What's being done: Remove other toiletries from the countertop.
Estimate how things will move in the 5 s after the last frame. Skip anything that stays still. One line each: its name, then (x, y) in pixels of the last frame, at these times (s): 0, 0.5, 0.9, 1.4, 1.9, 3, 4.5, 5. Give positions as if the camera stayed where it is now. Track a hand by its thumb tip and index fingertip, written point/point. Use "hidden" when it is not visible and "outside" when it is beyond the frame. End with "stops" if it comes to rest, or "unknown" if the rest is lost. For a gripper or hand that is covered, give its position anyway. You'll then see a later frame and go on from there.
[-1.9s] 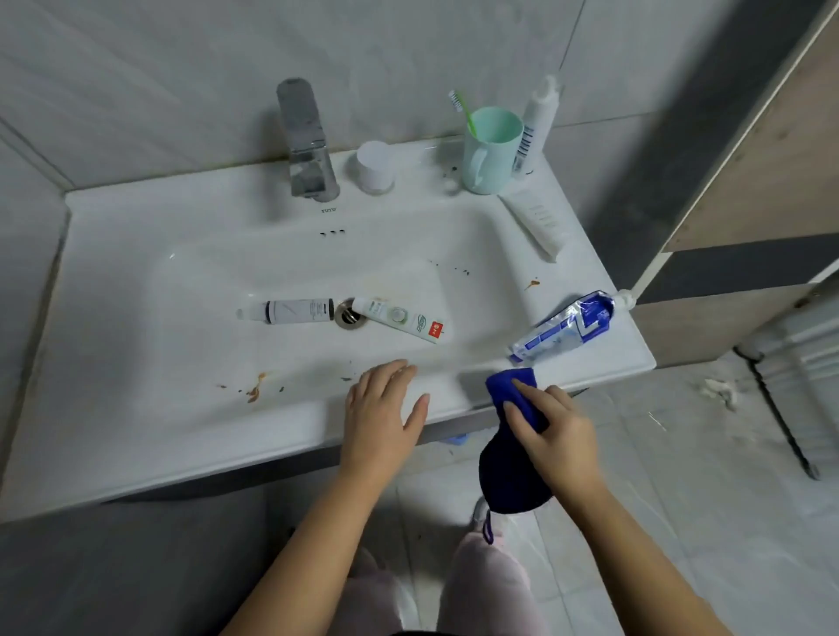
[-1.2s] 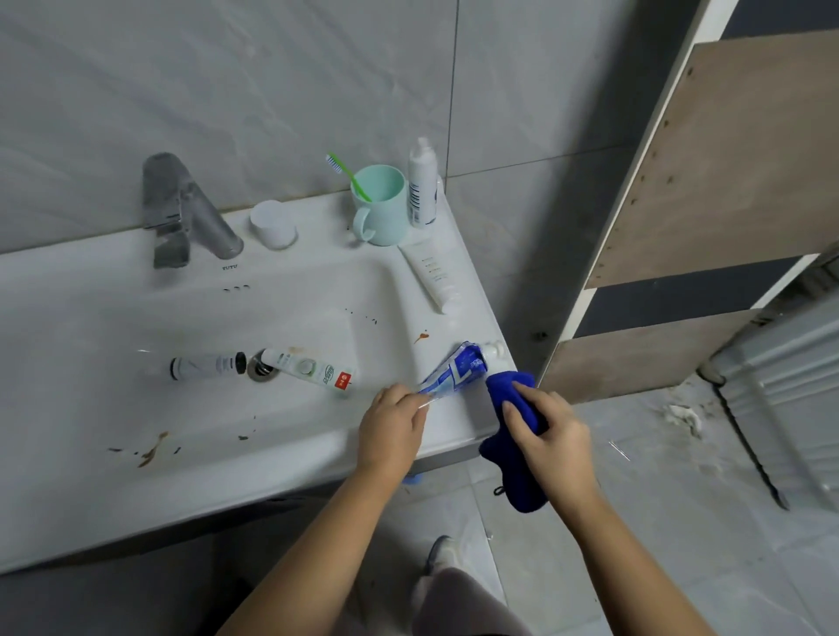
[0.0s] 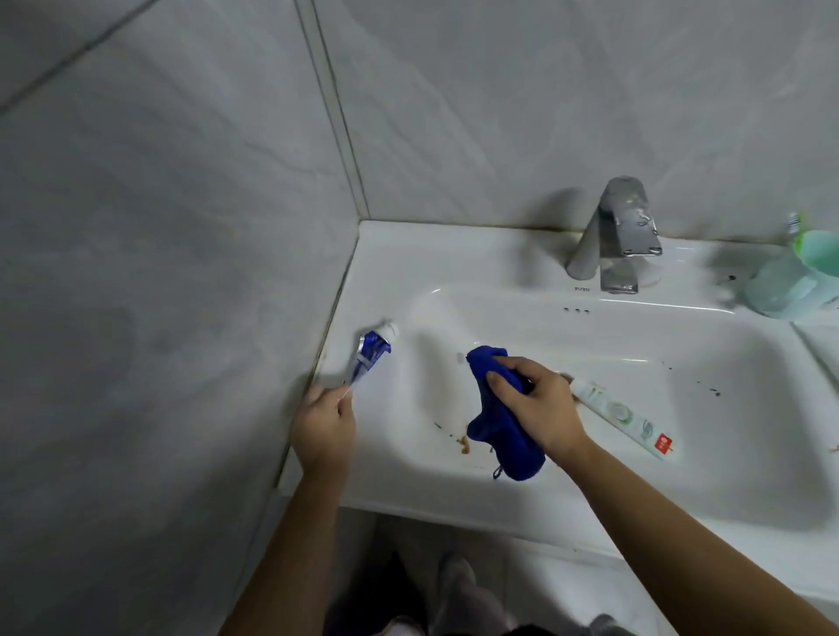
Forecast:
blue cleaning cloth: (502, 414) (491, 411) (628, 430) outside outside (832, 426) (601, 369) outside
white cleanser tube: (822, 351) (822, 351) (822, 351) (822, 351) (835, 360) (673, 384) (385, 277) (385, 277)
left hand: (343, 401)/(346, 398) (365, 394)/(354, 388) (517, 389)/(510, 382) outside/(818, 381) outside (668, 429)/(657, 394) (468, 270)/(455, 247) (795, 318)/(782, 295)
right hand: (490, 373)/(488, 366) (482, 372)/(477, 362) (628, 385)/(623, 372) outside outside (833, 377)/(823, 371) (613, 329)/(604, 330) outside

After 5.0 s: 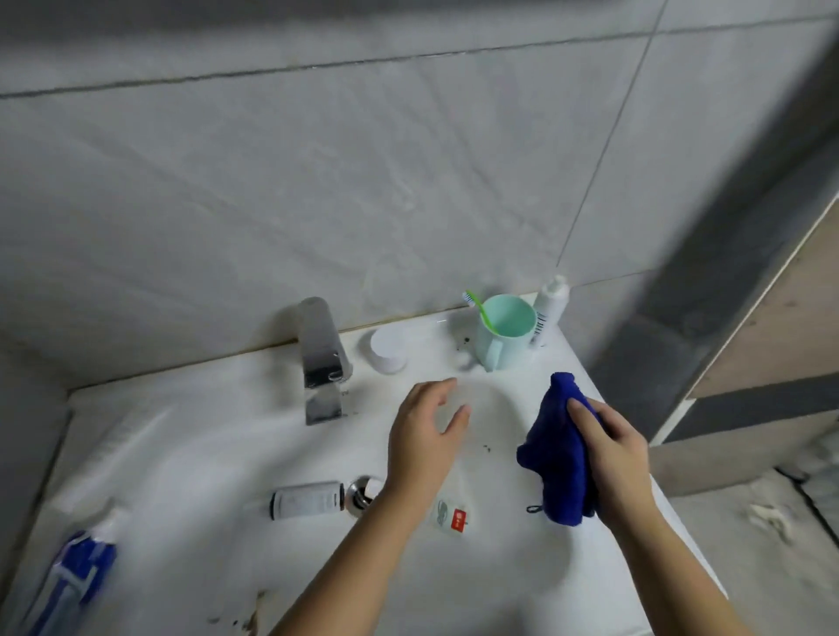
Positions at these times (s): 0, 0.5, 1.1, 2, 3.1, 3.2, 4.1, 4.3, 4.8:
blue cleaning cloth: (557, 449) (614, 401) (564, 386) (241, 449) (556, 421) (597, 407) (656, 387) (624, 378) (329, 442)
mint cup with green toothbrush: (503, 332) (505, 329) (457, 313) (193, 393) (207, 385) stops
white spray bottle with blue print: (548, 312) (548, 312) (548, 312) (548, 312) (548, 312) (548, 312) (557, 307) (523, 323) (138, 468)
left hand: (465, 405)/(455, 382) (492, 363)/(490, 361) (453, 363)/(449, 355) (191, 438)/(190, 442) (473, 350)/(464, 329) (511, 339)/(501, 317) (572, 303)/(558, 280) (534, 317)/(520, 290) (137, 459)/(63, 451)
right hand: (569, 402)/(562, 405) (617, 361)/(611, 363) (565, 340)/(560, 341) (238, 397)/(231, 404) (564, 375)/(556, 374) (602, 365)/(596, 363) (656, 345)/(651, 342) (615, 339)/(612, 335) (295, 411)/(283, 389)

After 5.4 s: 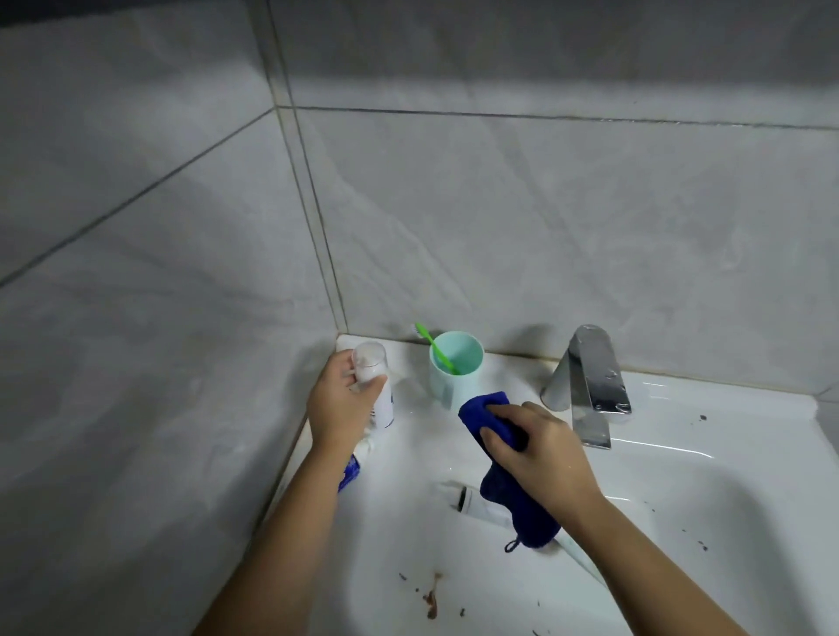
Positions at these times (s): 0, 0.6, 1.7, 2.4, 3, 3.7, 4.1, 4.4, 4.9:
blue cleaning cloth: (509, 472) (510, 470) (837, 512) outside (676, 533) (479, 511) (473, 499) (491, 513) (693, 600)
white round jar: (610, 393) (610, 393) (610, 393) (676, 409) (514, 445) (313, 437) stops
left hand: (384, 379)/(365, 358) (384, 370)/(371, 348) (707, 415)/(674, 376) (715, 425)/(672, 387) (541, 465)/(521, 425) (331, 443)/(303, 418) (330, 446)/(303, 420) (320, 451)/(287, 425) (582, 532)/(564, 507)
right hand: (484, 427)/(483, 403) (492, 425)/(492, 405) (820, 464)/(812, 453) (837, 466)/(828, 452) (655, 482)/(647, 463) (467, 470)/(463, 453) (463, 461)/(459, 444) (478, 473)/(473, 456) (672, 545)/(672, 532)

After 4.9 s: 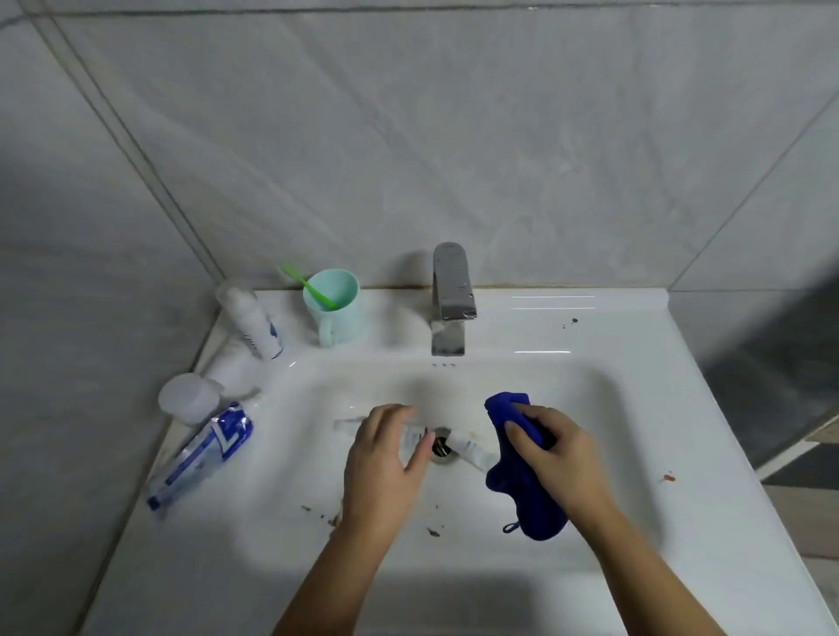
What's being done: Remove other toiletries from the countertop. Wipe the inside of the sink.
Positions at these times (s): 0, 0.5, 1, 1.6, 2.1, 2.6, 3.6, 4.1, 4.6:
blue cleaning cloth: (522, 467) (766, 523) (625, 593) (791, 585) (654, 472) (702, 533) (695, 465) (647, 349) (650, 335)
left hand: (430, 430)/(416, 412) (595, 537)/(568, 524) (561, 596)/(539, 573) (597, 592)/(562, 576) (647, 591)/(609, 572) (645, 591)/(607, 573) (670, 536)/(630, 516) (652, 405)/(613, 376) (632, 394)/(603, 367)
right hand: (509, 426)/(506, 415) (744, 478)/(735, 461) (622, 605)/(612, 581) (788, 569)/(793, 544) (642, 466)/(627, 449) (692, 535)/(668, 518) (689, 446)/(686, 427) (639, 336)/(636, 321) (652, 317)/(662, 311)

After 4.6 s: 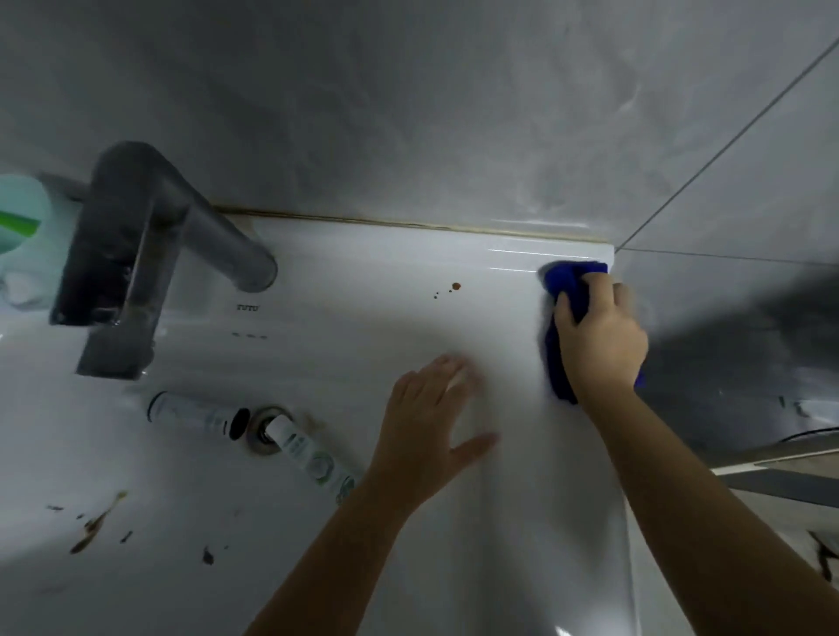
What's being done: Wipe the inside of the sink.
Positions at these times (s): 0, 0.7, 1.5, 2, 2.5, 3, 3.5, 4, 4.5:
blue cleaning cloth: (568, 321) (434, 302) (555, 274) (328, 278) (322, 323) (387, 323) (451, 283) (540, 290) (532, 324)
left hand: (495, 423)/(472, 369) (369, 354)/(343, 311) (442, 361)/(429, 326) (337, 405)/(321, 371) (281, 432)/(265, 400) (276, 420)/(261, 389) (344, 359)/(335, 326) (378, 356)/(365, 324) (450, 358)/(440, 328)
right hand: (575, 295)/(598, 285) (416, 286)/(427, 275) (561, 243)/(580, 236) (309, 264)/(312, 234) (306, 320)/(294, 297) (365, 319)/(358, 292) (437, 256)/(454, 235) (536, 261)/(555, 240) (519, 301)/(528, 283)

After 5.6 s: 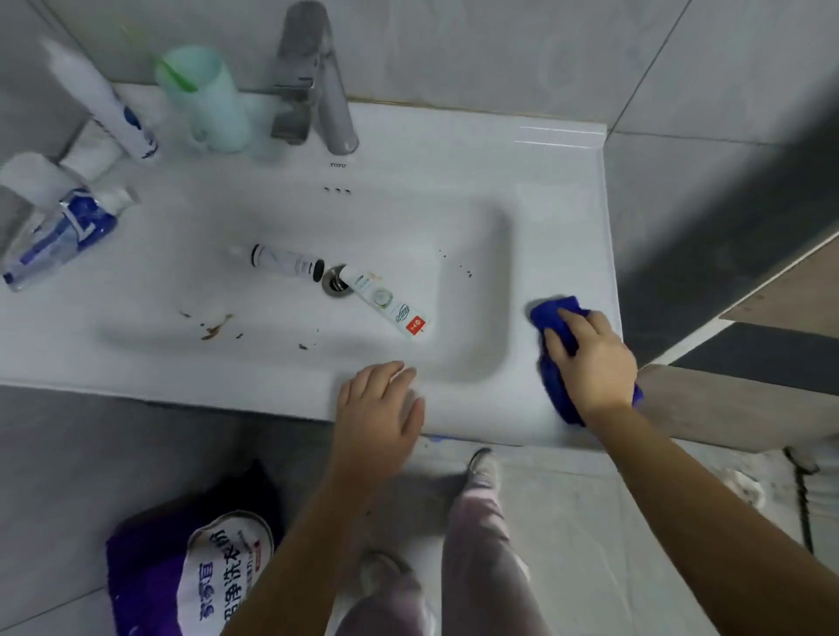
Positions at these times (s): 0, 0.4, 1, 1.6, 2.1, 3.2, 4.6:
blue cleaning cloth: (557, 351) (430, 416) (455, 269) (455, 282) (543, 234) (534, 215) (363, 268)
white-green tube with red label: (383, 300) (383, 300) (383, 300) (407, 308) (475, 214) (539, 166) (539, 166)
left hand: (416, 393)/(409, 375) (358, 404)/(358, 387) (375, 302)/(377, 290) (396, 304)/(411, 286) (452, 230)/(456, 206) (450, 208)/(446, 205) (267, 275)/(265, 244)
right hand: (552, 330)/(560, 313) (417, 391)/(427, 366) (455, 236)/(456, 228) (472, 254)/(477, 239) (562, 202)/(570, 180) (537, 180)/(537, 164) (379, 230)/(373, 229)

